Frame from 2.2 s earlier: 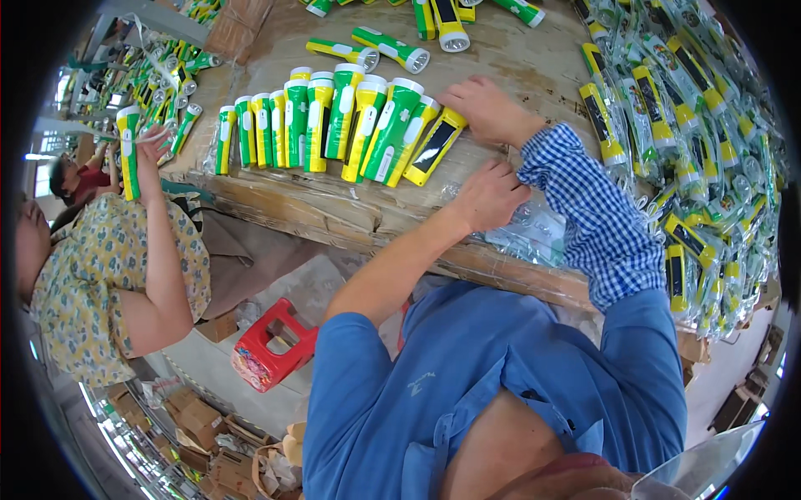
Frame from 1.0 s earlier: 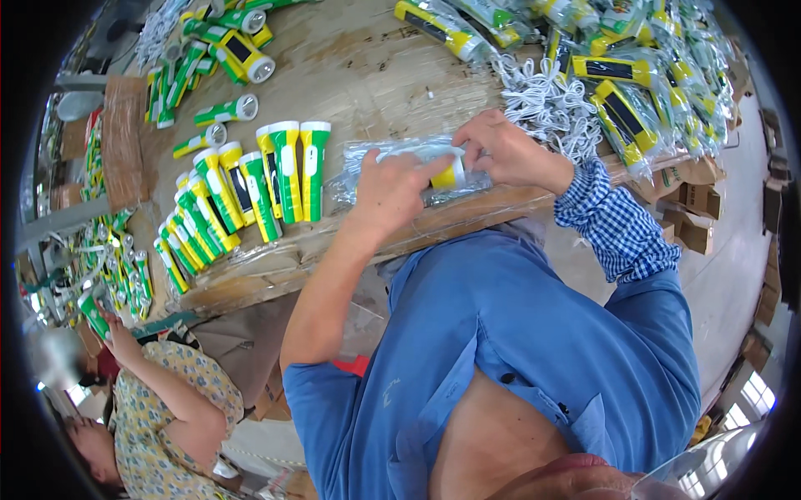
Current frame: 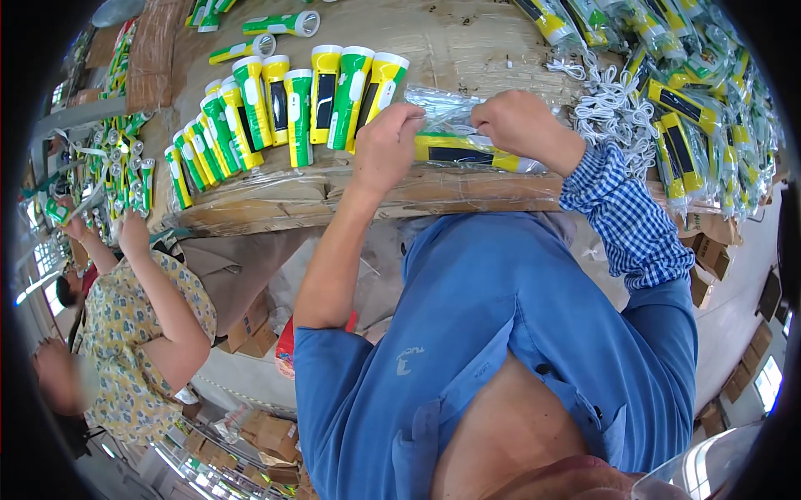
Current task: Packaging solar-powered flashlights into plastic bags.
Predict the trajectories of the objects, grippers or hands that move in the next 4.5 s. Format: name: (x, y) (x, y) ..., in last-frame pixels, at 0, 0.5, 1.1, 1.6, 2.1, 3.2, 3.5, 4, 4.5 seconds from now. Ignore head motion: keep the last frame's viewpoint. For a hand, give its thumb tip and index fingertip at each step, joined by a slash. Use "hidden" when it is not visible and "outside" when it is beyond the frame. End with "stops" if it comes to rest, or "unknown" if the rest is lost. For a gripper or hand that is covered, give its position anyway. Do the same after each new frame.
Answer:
yellow and green solar flashlight: (473, 154) (472, 149) (608, 22) hidden hidden hidden hidden hidden hidden
clear plastic bag: (461, 146) (455, 141) (615, 19) hidden hidden hidden hidden hidden hidden
clear plastic bag: hidden hidden hidden hidden (491, 118) (496, 123) (491, 124) (479, 98) (484, 122)
left hand: (418, 123)/(418, 116) (401, 125)/(397, 120) (411, 104)/(422, 113) (436, 117)/(430, 111) (469, 114)/(468, 95) (487, 115)/(491, 113) (479, 114)/(478, 107) (473, 112)/(474, 106) (464, 114)/(463, 110)
right hand: (482, 130)/(483, 124) (476, 123)/(480, 115) (650, 52)/(647, 55) (657, 25)/(656, 14) (506, 122)/(507, 101) (505, 115)/(504, 100) (503, 116)/(497, 103) (477, 83)/(473, 75) (531, 119)/(525, 107)

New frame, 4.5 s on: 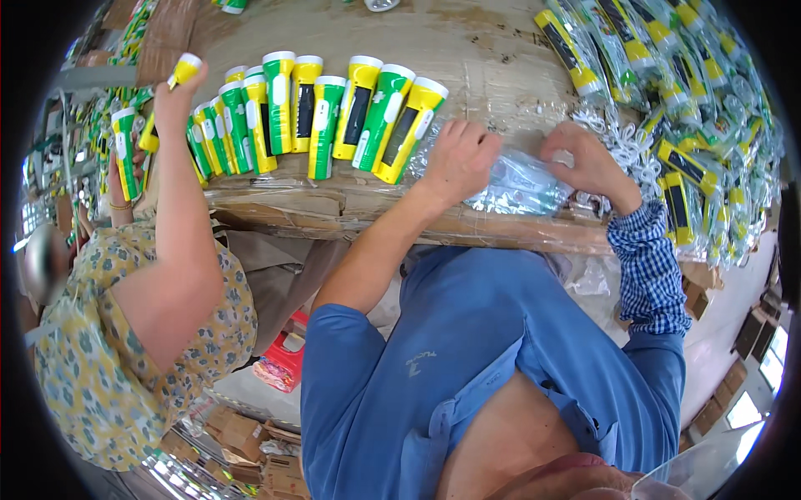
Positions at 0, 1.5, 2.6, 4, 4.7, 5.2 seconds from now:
yellow and green solar flashlight: (412, 129) (593, 143) (533, 158) (515, 186) (619, 159) hidden
clear plastic bag: (507, 162) (527, 130) (551, 169) (496, 174) (599, 143) hidden
left hand: (489, 151)/(490, 148) (519, 131)/(521, 127) (505, 152)/(546, 153) (460, 151)/(460, 145) (444, 121)/(450, 131) (478, 162)/(477, 161)
right hand: (551, 167)/(547, 154) (622, 167)/(619, 139) (574, 185)/(579, 182) (521, 159)/(515, 143) (661, 145)/(654, 145) (730, 91)/(733, 79)

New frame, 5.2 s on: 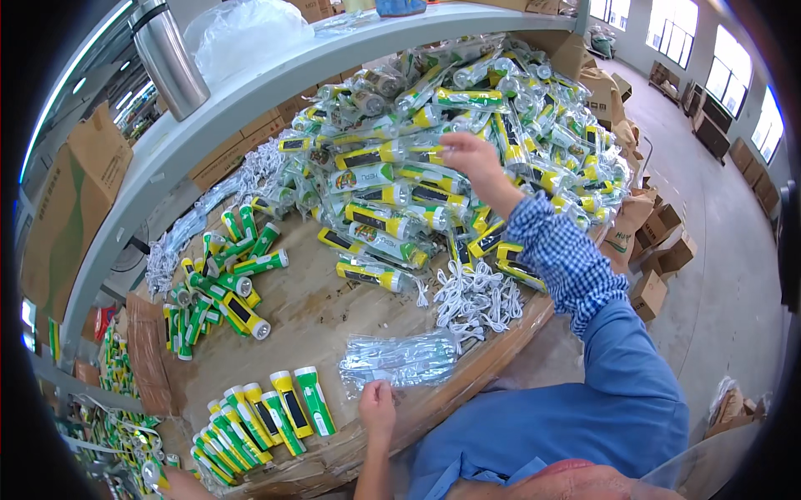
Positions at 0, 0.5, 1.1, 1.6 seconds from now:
stack of clear plastic bags: (400, 360) (396, 367) (406, 378) (406, 378)
left hand: (384, 387)/(384, 386) (384, 371)/(364, 354) (399, 364)/(394, 359) (394, 366)/(395, 363)
right hand: (444, 156)/(440, 141) (416, 363)/(399, 342) (408, 362)/(409, 355) (409, 357)/(408, 354)

